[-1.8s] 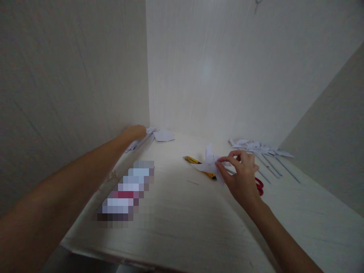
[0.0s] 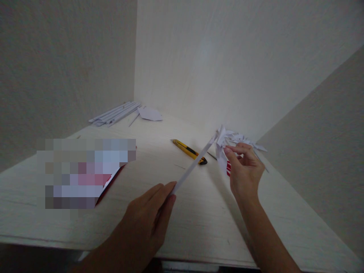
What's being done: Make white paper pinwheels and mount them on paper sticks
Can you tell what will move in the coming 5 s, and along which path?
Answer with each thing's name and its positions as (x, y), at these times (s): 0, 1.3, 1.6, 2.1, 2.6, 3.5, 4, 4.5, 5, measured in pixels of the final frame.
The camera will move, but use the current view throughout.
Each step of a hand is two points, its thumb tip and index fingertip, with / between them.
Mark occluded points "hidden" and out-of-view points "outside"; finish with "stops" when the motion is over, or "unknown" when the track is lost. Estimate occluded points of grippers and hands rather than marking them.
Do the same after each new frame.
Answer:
white paper pinwheel head: (222, 147) (220, 144) (219, 145) (216, 148) (213, 148) (218, 151) (220, 123) (195, 119) (213, 114)
rolled white paper stick: (193, 165) (192, 166) (192, 167) (193, 170) (192, 172) (189, 174) (192, 167) (197, 152) (205, 152)
left hand: (175, 198)/(185, 192) (174, 196)/(180, 191) (174, 197)/(181, 192) (175, 200)/(186, 197) (176, 201)/(188, 197) (179, 195)/(181, 208) (194, 177)/(193, 177) (209, 175)/(205, 166) (205, 172)/(206, 163)
right hand: (225, 148)/(226, 147) (225, 150)/(227, 150) (224, 150)/(225, 150) (221, 149)/(223, 150) (218, 150)/(219, 150) (235, 146)/(227, 143) (233, 156)/(225, 154) (200, 163)/(192, 164) (206, 163)/(196, 160)

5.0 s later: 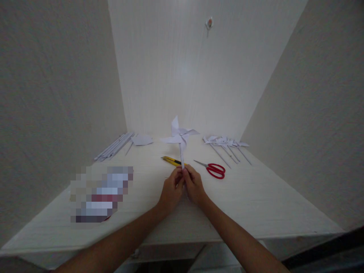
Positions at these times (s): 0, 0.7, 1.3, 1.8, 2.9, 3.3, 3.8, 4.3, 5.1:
white paper pinwheel head: (180, 134) (180, 134) (190, 124) (203, 140) (210, 141) stops
rolled white paper stick: (183, 162) (183, 161) (197, 143) (211, 151) (218, 152) (218, 154) stops
left hand: (186, 177)/(186, 170) (186, 177)/(187, 170) (194, 170)/(194, 166) (196, 178)/(199, 176) (197, 180)/(201, 179) (197, 180)/(201, 179) (198, 181)/(203, 181) (197, 196)/(198, 196) (168, 177)/(170, 179)
right hand: (183, 169)/(177, 169) (184, 170)/(177, 168) (199, 149)/(198, 151) (210, 149)/(212, 147) (220, 154)/(221, 153) (217, 153)/(219, 153) (209, 155)/(209, 158) (182, 168)/(183, 164) (179, 166)/(182, 163)

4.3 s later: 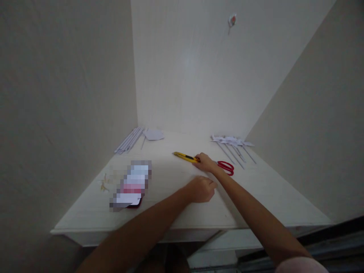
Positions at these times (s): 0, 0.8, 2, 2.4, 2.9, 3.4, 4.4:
yellow utility knife: (187, 158) (187, 157) (178, 154) (178, 154) (172, 155) (166, 155) (166, 155)
white paper square: hidden hidden hidden hidden (156, 133) (157, 130) (176, 133)
left hand: (212, 189)/(211, 189) (184, 171)/(185, 173) (150, 141)/(150, 141) (149, 139)/(149, 142) (149, 136)/(147, 138) (150, 126)/(150, 128) (176, 141)/(176, 142)
right hand: (194, 163)/(194, 160) (191, 161)/(194, 159) (180, 160)/(182, 157) (180, 160)/(182, 157) (175, 161)/(176, 157) (178, 150)/(176, 151) (176, 139)/(175, 141)

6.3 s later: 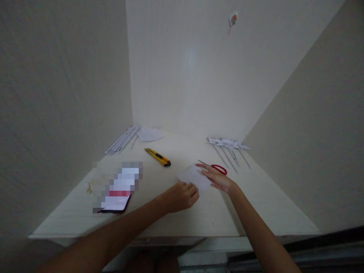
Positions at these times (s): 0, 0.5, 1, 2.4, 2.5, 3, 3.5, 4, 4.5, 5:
white paper square: (195, 178) (186, 181) (185, 183) (180, 182) (179, 183) (178, 184) (178, 185) (177, 189) stops
left hand: (195, 196)/(196, 195) (191, 202)/(189, 200) (191, 208)/(188, 200) (186, 207)/(182, 202) (184, 208)/(181, 203) (183, 208)/(180, 198) (180, 212)/(178, 200) (179, 209)/(176, 197) (168, 200)/(174, 193) (164, 200)/(174, 191)
right hand: (201, 171)/(196, 168) (188, 172)/(188, 162) (189, 176)/(189, 170) (188, 188)/(179, 184) (188, 188)/(179, 184) (188, 193)/(178, 189) (188, 193)/(178, 191) (189, 196)/(178, 193) stops

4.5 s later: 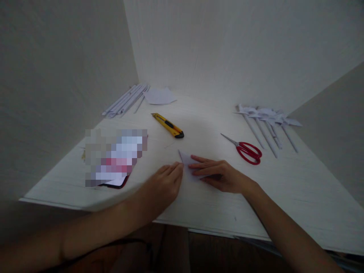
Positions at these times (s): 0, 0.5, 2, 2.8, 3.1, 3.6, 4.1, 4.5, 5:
left hand: (177, 181)/(185, 172) (171, 179)/(185, 169) stops
right hand: (205, 181)/(191, 176) (205, 182)/(191, 177) (205, 182)/(191, 178) (204, 185)/(190, 177) (201, 165)/(187, 156) (195, 169)/(182, 155) unknown

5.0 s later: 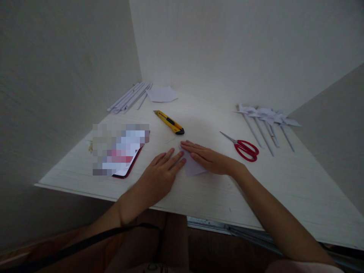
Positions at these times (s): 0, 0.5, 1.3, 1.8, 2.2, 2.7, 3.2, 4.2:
white paper square: (192, 164) (191, 165) (191, 164) (192, 164) (196, 164) (192, 163) (202, 149) (210, 143)
left hand: (172, 170)/(185, 161) (173, 170)/(186, 161) (173, 170)/(185, 161) (172, 170)/(185, 161) (173, 170)/(185, 161) (173, 170)/(184, 162) (213, 141)/(205, 155) (202, 125)/(208, 134)
right hand: (191, 156)/(180, 146) (189, 156)/(178, 147) (191, 155)/(178, 146) (201, 165)/(188, 152) (236, 190)/(222, 171) (206, 162)/(208, 161) (212, 139)/(211, 135) (218, 125)/(221, 128)

